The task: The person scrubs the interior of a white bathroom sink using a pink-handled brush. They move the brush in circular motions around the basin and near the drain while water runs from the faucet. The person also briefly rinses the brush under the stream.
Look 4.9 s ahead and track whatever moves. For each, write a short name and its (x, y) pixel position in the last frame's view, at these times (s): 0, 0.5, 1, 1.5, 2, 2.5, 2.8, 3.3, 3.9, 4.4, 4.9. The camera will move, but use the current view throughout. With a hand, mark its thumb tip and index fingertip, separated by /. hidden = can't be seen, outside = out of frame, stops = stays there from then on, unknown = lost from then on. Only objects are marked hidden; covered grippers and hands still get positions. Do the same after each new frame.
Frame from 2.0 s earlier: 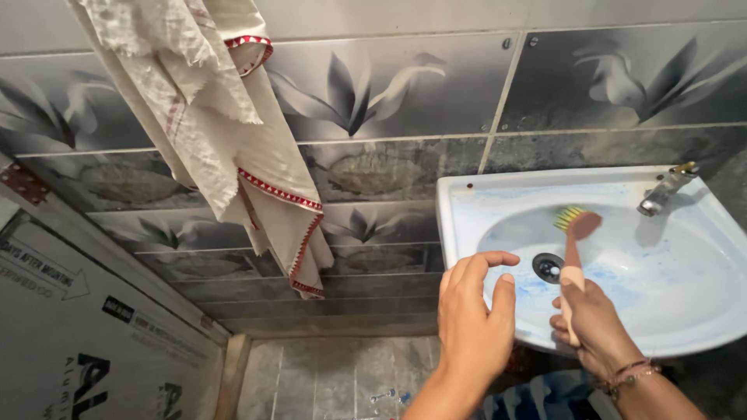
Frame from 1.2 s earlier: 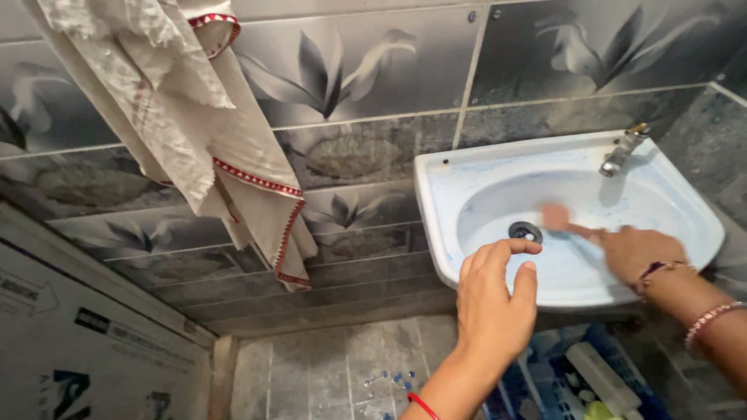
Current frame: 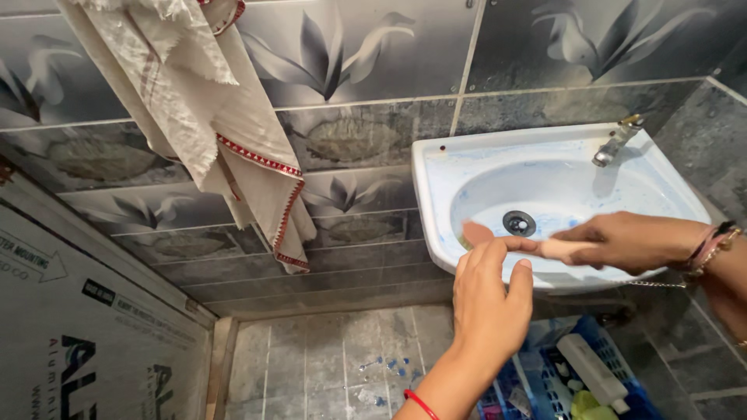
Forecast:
pink-handled scrub brush: (528, 245) (606, 232) (599, 237) (588, 228) (513, 248) (524, 227) (527, 252) (544, 257) (614, 243) (610, 241) (558, 267)
left hand: (524, 265)/(528, 250) (509, 262)/(514, 247) (485, 258)/(491, 243) (485, 256)/(491, 242) (482, 250)/(486, 236) (474, 250)/(478, 236) (450, 235)/(453, 220) (462, 230)/(463, 211) (526, 230)/(526, 213) (534, 234)/(534, 215) (514, 232)/(519, 216)
right hand: (574, 262)/(558, 245) (628, 244)/(593, 231) (608, 238)/(616, 242) (610, 230)/(613, 236) (543, 269)/(546, 254) (546, 242)/(546, 238) (567, 257)/(553, 249) (596, 268)/(578, 256) (647, 245)/(628, 244) (651, 243)/(627, 244) (597, 285)/(571, 256)

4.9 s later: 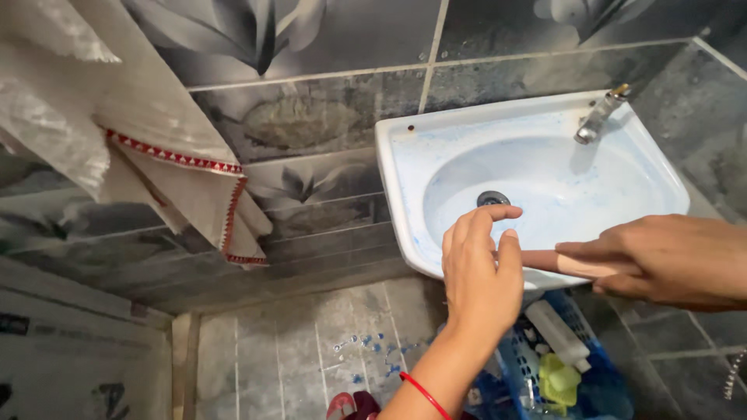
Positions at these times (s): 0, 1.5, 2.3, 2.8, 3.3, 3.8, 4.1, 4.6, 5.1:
pink-handled scrub brush: (551, 261) (686, 170) (724, 202) (587, 313) (454, 215) (547, 170) (556, 172) (532, 239) (512, 212)
left hand: (510, 238)/(515, 216) (624, 224)/(632, 208) (626, 239)/(634, 224) (512, 238)/(525, 220) (426, 220)/(438, 203) (461, 204)/(471, 188) (480, 197)/(489, 183) (467, 189)/(475, 173) (459, 191)/(470, 175)
right hand: (595, 284)/(563, 248) (717, 202)/(707, 170) outside (637, 365)/(616, 314) (471, 263)/(477, 214) (554, 211)/(563, 175) (567, 215)/(574, 185) (564, 247)/(532, 273) (514, 225)/(507, 228)

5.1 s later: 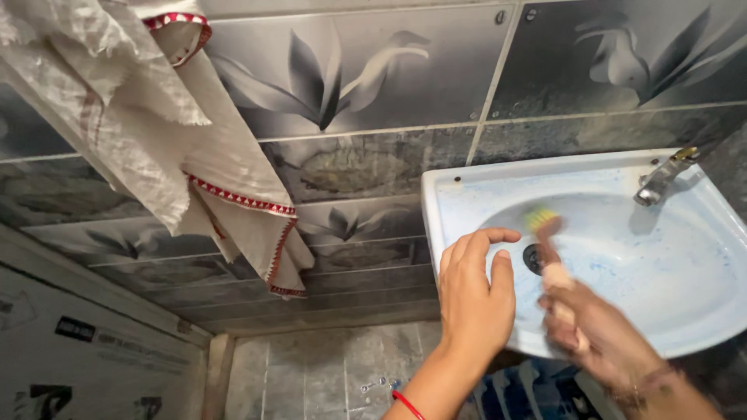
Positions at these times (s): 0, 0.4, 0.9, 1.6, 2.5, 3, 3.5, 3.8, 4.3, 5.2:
pink-handled scrub brush: (553, 270) (575, 275) (548, 282) (664, 281) (661, 295) (638, 265) (559, 273) (648, 283) (652, 304) (636, 339)
left hand: (501, 255)/(513, 239) (526, 263)/(537, 250) (530, 271)/(542, 257) (545, 300)/(556, 283) (548, 323)/(559, 305) (530, 312)/(542, 294) (550, 304)/(563, 291) (558, 301)/(572, 285) (566, 300)/(578, 285) (548, 318)/(565, 305)
right hand: (555, 284)/(547, 286) (561, 300)/(562, 287) (566, 295)/(560, 298) (678, 297)/(675, 288) (686, 314)/(660, 292) (672, 280)/(626, 254) (577, 299)/(574, 281) (671, 307)/(659, 289) (679, 317)/(636, 290) (676, 366)/(662, 332)

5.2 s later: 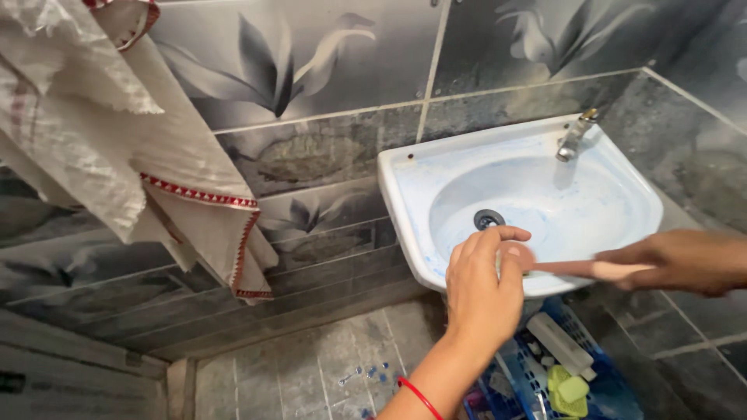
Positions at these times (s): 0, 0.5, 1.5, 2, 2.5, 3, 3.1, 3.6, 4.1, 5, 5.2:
pink-handled scrub brush: (580, 270) (705, 230) (662, 177) (562, 279) (522, 254) (480, 221) (488, 204) (505, 187) (575, 169) (495, 232) (509, 264)
left hand: (512, 250)/(524, 237) (589, 263)/(600, 252) (615, 260)/(621, 246) (577, 273)/(572, 250) (475, 265)/(479, 242) (468, 251)/(471, 229) (472, 250)/(474, 229) (479, 237)/(481, 220) (475, 234)/(474, 217) (456, 226)/(459, 211) (451, 223)/(455, 207)
right hand: (613, 283)/(598, 260) (720, 268)/(725, 231) (685, 201)/(675, 185) (610, 307)/(582, 270) (543, 273)/(535, 254) (501, 261)/(502, 223) (509, 246)/(510, 210) (517, 224)/(517, 202) (587, 196)/(591, 172) (512, 266)/(516, 232) (529, 272)/(528, 273)

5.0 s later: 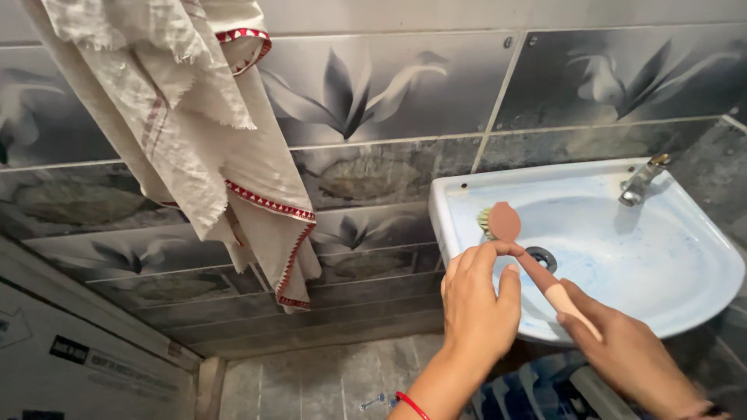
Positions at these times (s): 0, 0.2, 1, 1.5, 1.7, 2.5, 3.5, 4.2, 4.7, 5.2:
pink-handled scrub brush: (542, 276) (553, 311) (553, 269) (563, 272) (590, 265) (534, 249) (562, 308) (572, 284) (628, 270) (649, 286)
left hand: (512, 268)/(515, 254) (506, 266)/(511, 249) (512, 252)/(515, 242) (537, 257)/(540, 245) (538, 262)/(542, 250) (541, 266)/(541, 254) (528, 276)/(535, 263) (542, 289)/(545, 277) (576, 284)/(582, 271) (569, 284)/(575, 270)
right hand: (558, 314)/(563, 279) (576, 323)/(572, 323) (550, 281)/(545, 284) (558, 295)/(563, 280) (574, 285)/(581, 277) (553, 298)/(558, 257) (599, 347)/(595, 312) (607, 300)/(606, 286) (649, 280)/(654, 276) (670, 301)/(669, 294)

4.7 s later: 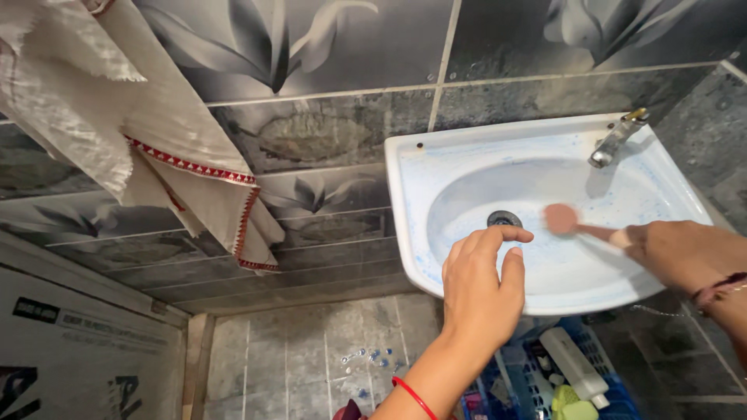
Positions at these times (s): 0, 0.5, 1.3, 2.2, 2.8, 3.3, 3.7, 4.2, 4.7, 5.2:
pink-handled scrub brush: (606, 234) (626, 252) (720, 245) (705, 162) (680, 280) (563, 270) (562, 263) (485, 221) (487, 199) (577, 195)
left hand: (515, 253)/(524, 239) (505, 252)/(514, 238) (571, 275)/(581, 261) (663, 270)/(654, 237) (692, 299)/(674, 246) (547, 284)/(523, 230) (473, 261)/(443, 205) (438, 250)/(423, 199) (436, 242)/(425, 200) (474, 240)/(463, 201)
right hand: (626, 246)/(634, 241) (645, 268)/(648, 261) outside (728, 194)/(721, 178) (736, 316)/(722, 289) (603, 286)/(595, 259) (598, 281)/(598, 261) (504, 258)/(520, 226) (507, 238)/(519, 208) (591, 233)/(605, 209)

